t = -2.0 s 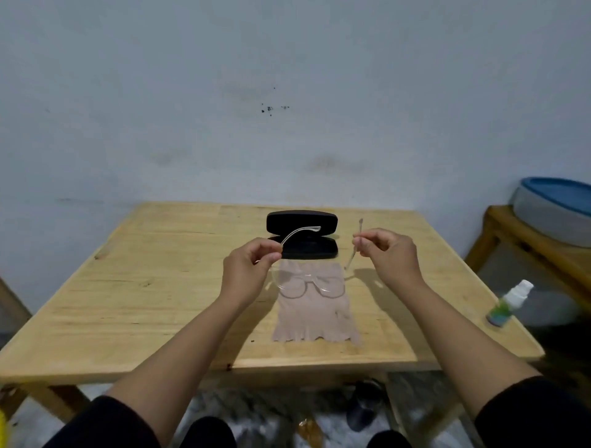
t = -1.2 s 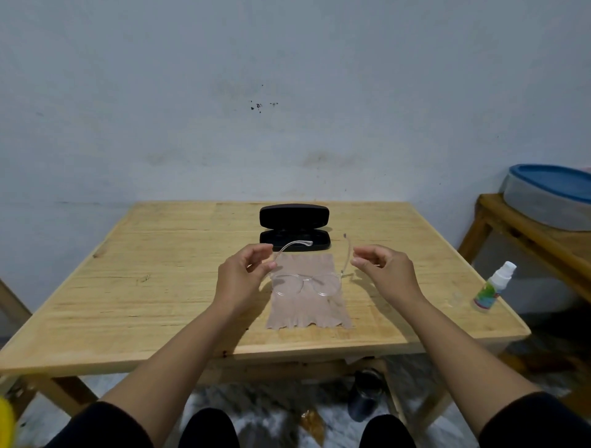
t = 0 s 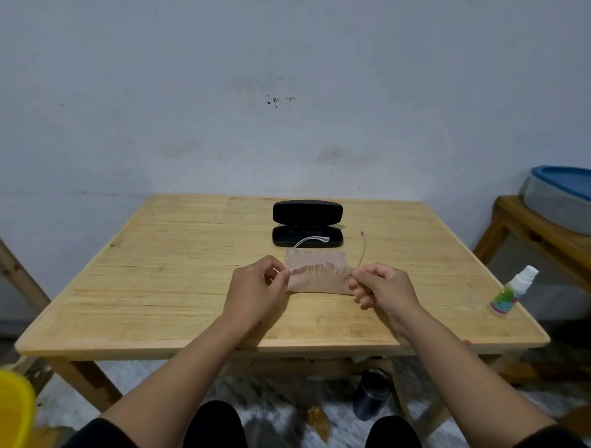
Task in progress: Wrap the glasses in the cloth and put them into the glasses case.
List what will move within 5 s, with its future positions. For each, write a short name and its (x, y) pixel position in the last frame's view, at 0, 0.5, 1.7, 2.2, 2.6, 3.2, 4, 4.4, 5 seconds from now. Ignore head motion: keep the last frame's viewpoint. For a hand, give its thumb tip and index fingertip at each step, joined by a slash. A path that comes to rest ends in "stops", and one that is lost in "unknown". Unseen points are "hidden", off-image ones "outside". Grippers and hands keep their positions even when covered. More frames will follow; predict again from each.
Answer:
clear-framed glasses: (320, 267) (320, 267) (320, 267) (320, 270) (320, 267) (318, 265) (321, 272) (319, 260) (309, 218)
pink cleaning cloth: (319, 273) (317, 271) (318, 269) (319, 278) (319, 278) (319, 278) (321, 284) (319, 274) (309, 229)
left hand: (288, 269)/(287, 271) (283, 260)/(281, 265) (290, 247)/(293, 253) (287, 241)/(294, 249) (286, 256)/(290, 257) (282, 253)/(288, 255) (300, 273)/(298, 259) (293, 254)/(298, 252) (285, 215)/(290, 213)
right hand: (353, 273)/(350, 278) (355, 270)/(355, 264) (349, 250)/(346, 252) (363, 248)/(356, 249) (351, 262)/(349, 258) (344, 267)/(342, 264) (344, 274)/(344, 264) (344, 260)/(342, 257) (331, 217)/(330, 216)

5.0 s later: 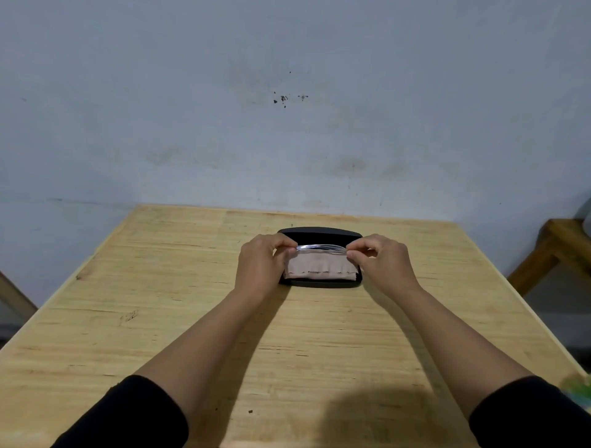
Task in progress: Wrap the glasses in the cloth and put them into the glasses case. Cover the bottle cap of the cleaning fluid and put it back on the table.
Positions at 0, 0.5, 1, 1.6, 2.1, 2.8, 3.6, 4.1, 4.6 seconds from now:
black glasses case: (320, 249) (320, 249) (319, 256) (318, 261) (319, 268) (310, 213) (307, 213) (318, 220) (318, 220)
left hand: (291, 248)/(297, 245) (290, 254)/(295, 253) (296, 279)/(271, 247) (294, 284)/(271, 246) (291, 286)/(279, 249) (284, 219)/(277, 201) (284, 219)/(276, 202) (289, 214)/(278, 203) (328, 206)/(313, 194)
right hand: (349, 252)/(347, 250) (345, 258)/(343, 254) (363, 234)/(361, 235) (355, 248)/(354, 246) (353, 281)/(360, 261) (339, 219)/(346, 206) (332, 223)/(338, 206) (336, 226)/(344, 210) (376, 224)/(388, 201)

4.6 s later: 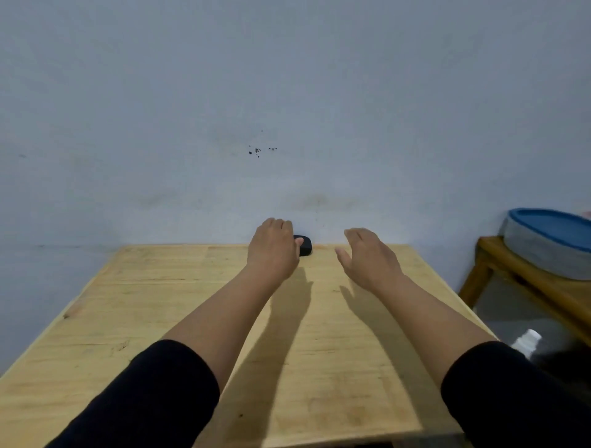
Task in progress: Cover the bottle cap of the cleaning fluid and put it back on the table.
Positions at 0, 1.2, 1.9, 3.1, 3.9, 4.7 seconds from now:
small spray bottle: (525, 345) (525, 345) (517, 356) (525, 356) (521, 354) (403, 269)
clear bottle cap: (475, 368) (475, 368) (481, 333) (528, 334) (523, 332) (408, 250)
left hand: (299, 233)/(287, 224) (474, 374)/(458, 346) (489, 335)/(491, 325) (519, 358)/(528, 335) (513, 355)/(524, 334) (350, 283)/(334, 269)
right hand: (338, 245)/(347, 227) (532, 384)/(546, 358) (512, 367)/(525, 346) (528, 363)/(538, 326) (522, 362)/(528, 326) (403, 270)/(412, 243)

